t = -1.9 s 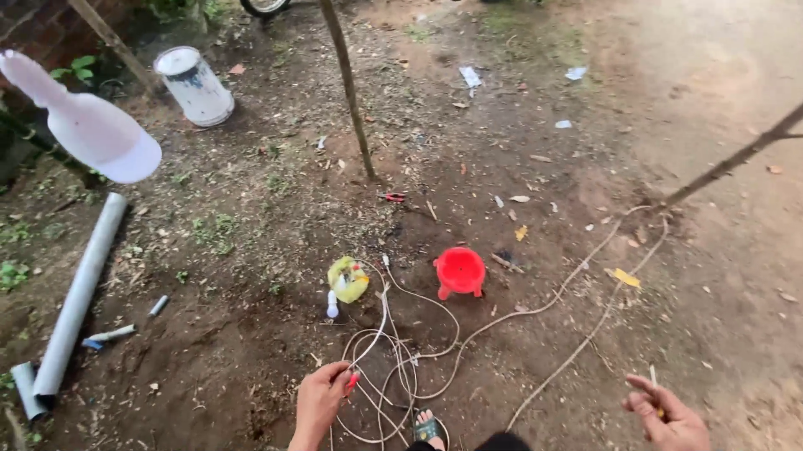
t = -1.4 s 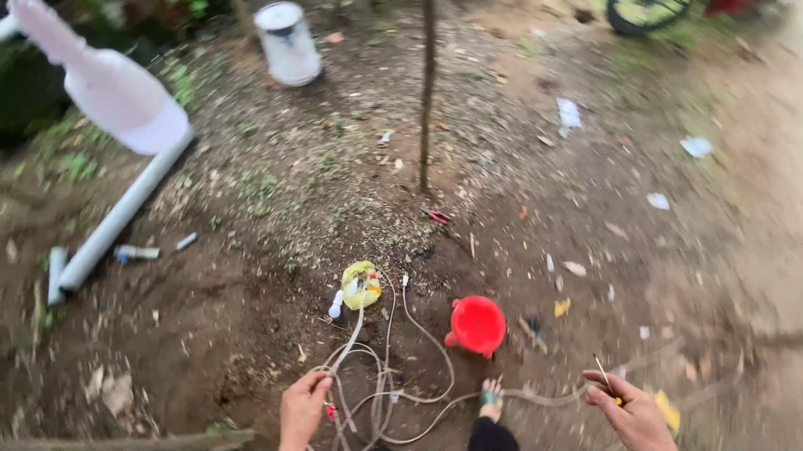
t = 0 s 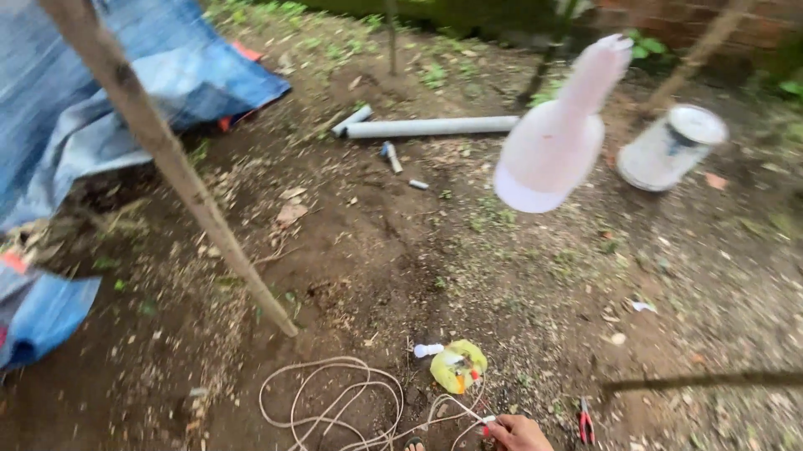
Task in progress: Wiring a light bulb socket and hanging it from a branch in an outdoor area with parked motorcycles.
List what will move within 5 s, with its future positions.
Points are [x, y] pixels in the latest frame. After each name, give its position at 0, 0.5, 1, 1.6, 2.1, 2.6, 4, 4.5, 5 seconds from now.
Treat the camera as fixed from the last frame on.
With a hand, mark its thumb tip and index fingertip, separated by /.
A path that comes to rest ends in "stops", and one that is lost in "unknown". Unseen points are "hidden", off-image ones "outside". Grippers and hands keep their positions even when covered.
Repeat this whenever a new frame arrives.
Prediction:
yellow-handled screwdriver: hidden hidden [483, 330] [506, 359] [494, 349] [507, 362] [486, 421] stops
white wire with red clips: [464, 407] [478, 340] [460, 328] [482, 371] [475, 347] [485, 344] [503, 365] stops
long beige cable with plug: [336, 407] [336, 407] [336, 407] [336, 407] [336, 407] [336, 407] [336, 407] [321, 420] [321, 419]
right hand: [485, 425]/[495, 437] [491, 354]/[490, 363] [476, 334]/[477, 345] [496, 365]/[498, 374] [482, 348]/[485, 359] [500, 353]/[502, 357] [490, 422]/[490, 411] [488, 423]/[491, 420] [486, 429]/[483, 428]

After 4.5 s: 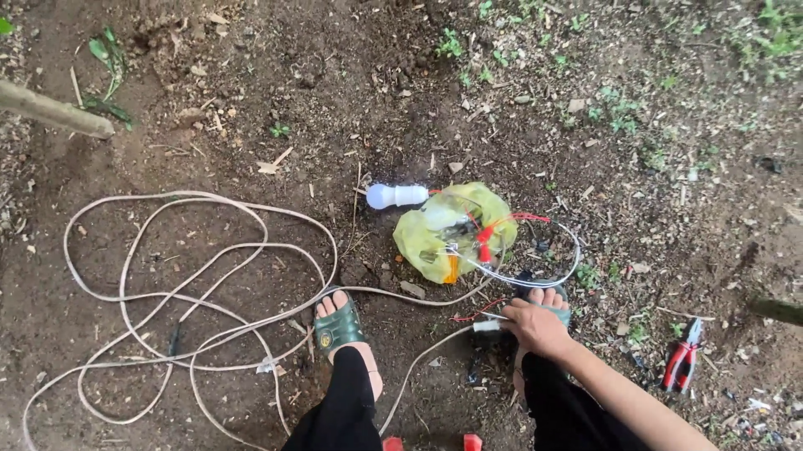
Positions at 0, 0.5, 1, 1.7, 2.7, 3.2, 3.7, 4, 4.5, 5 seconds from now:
yellow-handled screwdriver: [504, 319] [502, 332] [516, 302] [523, 319] [500, 296] [505, 304] [515, 309] [508, 294] stops
light bulb in white socket: [394, 195] [394, 195] [394, 195] [404, 201] [471, 326] [471, 354] [467, 325] [469, 318] stops
white socket cap: [422, 194] [422, 194] [422, 194] [421, 202] [491, 300] [498, 311] [486, 297] stops
right hand: [502, 327]/[508, 323] [497, 351]/[493, 347] [509, 313]/[504, 309] [506, 324]/[503, 319] [471, 307]/[475, 304] [481, 328]/[470, 322] [486, 313]/[476, 288] [476, 307]/[477, 284] [473, 307]/[481, 296] [479, 310]/[479, 285]

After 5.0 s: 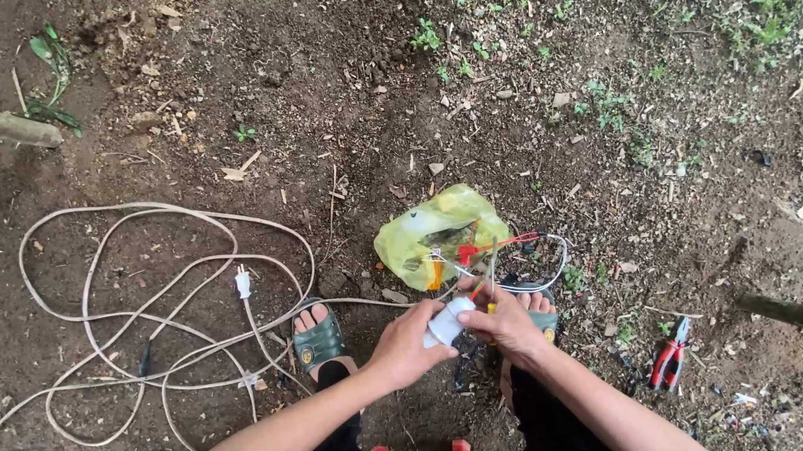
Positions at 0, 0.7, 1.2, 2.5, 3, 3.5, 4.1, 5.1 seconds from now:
yellow-handled screwdriver: [492, 298] [494, 305] [514, 295] [494, 308] [502, 301] [492, 311] [505, 297] [492, 313]
light bulb in white socket: [444, 328] [451, 334] [466, 325] [451, 336] [450, 339] [447, 336] [443, 335] [427, 312]
white socket cap: [463, 306] [472, 300] [489, 285] [475, 297] [475, 280] [475, 274] [480, 287] [489, 259]
left hand: [457, 356]/[446, 313] [467, 352]/[458, 316] [452, 215]/[425, 176] [462, 340]/[460, 325] [456, 339]/[458, 318] [459, 341]/[462, 318] [455, 348]/[450, 318] [430, 335]/[431, 295]
right hand: [458, 318]/[459, 290] [464, 307]/[460, 296] [480, 297]/[483, 279] [465, 315]/[466, 272] [471, 305]/[471, 272] [473, 301]/[467, 297] [475, 300]/[474, 291] [497, 317]/[491, 307]

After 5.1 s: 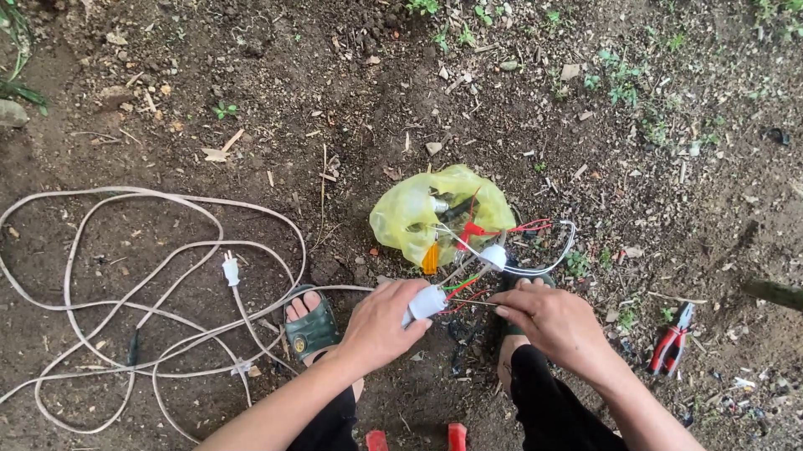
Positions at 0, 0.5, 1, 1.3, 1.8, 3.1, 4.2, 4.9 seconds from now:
yellow-handled screwdriver: [492, 304] [492, 307] [501, 311] [503, 306] [502, 312] [508, 328] [502, 318] [505, 311]
light bulb in white socket: [424, 304] [425, 307] [424, 309] [424, 318] [424, 324] [427, 333] [423, 324] [424, 322]
left hand: [428, 327]/[429, 286] [428, 328]/[429, 287] [422, 326]/[427, 288] [426, 337]/[432, 298] [425, 345]/[433, 306] [425, 353]/[435, 317] [423, 347]/[430, 310] [421, 346]/[431, 310]
right hand: [497, 310]/[491, 298] [497, 311]/[492, 300] [507, 319]/[520, 326] [503, 322]/[500, 299] [506, 320]/[516, 313] [513, 328]/[524, 333] [505, 325]/[508, 316] [509, 323]/[512, 307]

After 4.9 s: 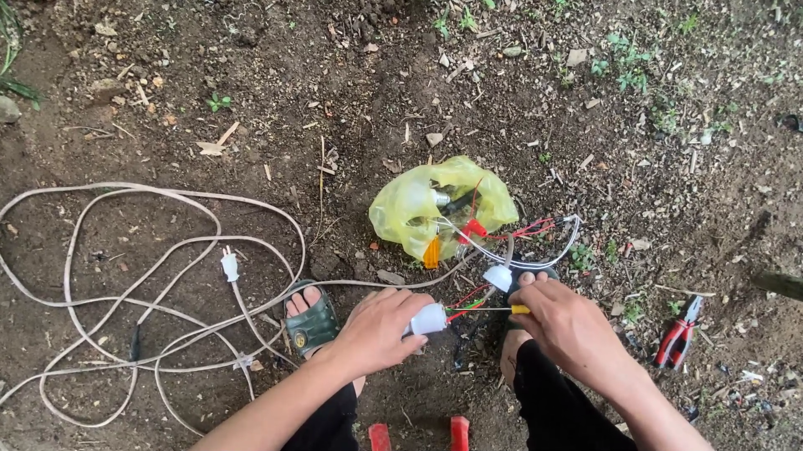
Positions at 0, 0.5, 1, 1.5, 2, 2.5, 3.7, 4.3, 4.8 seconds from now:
yellow-handled screwdriver: [508, 308] [507, 308] [505, 311] [505, 305] [505, 302] [504, 301] [501, 285] [509, 273] [497, 300]
light bulb in white socket: [425, 319] [427, 318] [426, 326] [423, 320] [424, 321] [424, 319] [440, 321] [425, 312] [404, 289]
left hand: [423, 343]/[433, 307] [420, 339]/[430, 303] [421, 349]/[433, 311] [420, 343]/[432, 304] [422, 344]/[432, 304] [422, 343]/[432, 304] [445, 340]/[440, 306] [434, 335]/[427, 293] [423, 302]/[410, 277]
right hand: [512, 320]/[516, 304] [508, 318]/[511, 307] [513, 317]/[513, 319] [514, 314]/[510, 303] [509, 312]/[512, 301] [512, 311]/[510, 296] [469, 284]/[481, 302] [484, 268]/[488, 278] [473, 304]/[473, 315]

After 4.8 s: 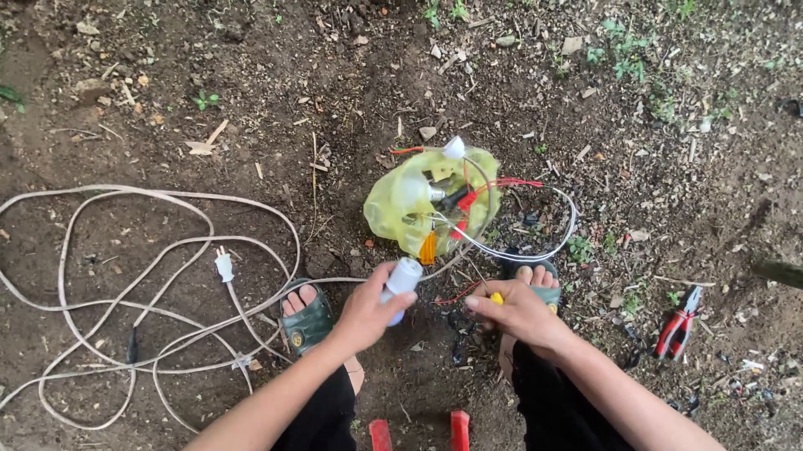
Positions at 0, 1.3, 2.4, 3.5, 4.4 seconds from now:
yellow-handled screwdriver: [493, 294] [494, 312] [492, 326] [496, 313] [490, 320]
light bulb in white socket: [399, 286] [440, 302] [441, 316] [443, 322] [438, 317]
left hand: [417, 299]/[405, 273] [444, 323]/[449, 287] [445, 340]/[448, 300] [444, 346]/[449, 305] [439, 341]/[442, 298]
right hand: [468, 299]/[469, 310] [469, 307]/[468, 304] [468, 324]/[474, 317] [470, 320]/[469, 309] [468, 330]/[467, 317]

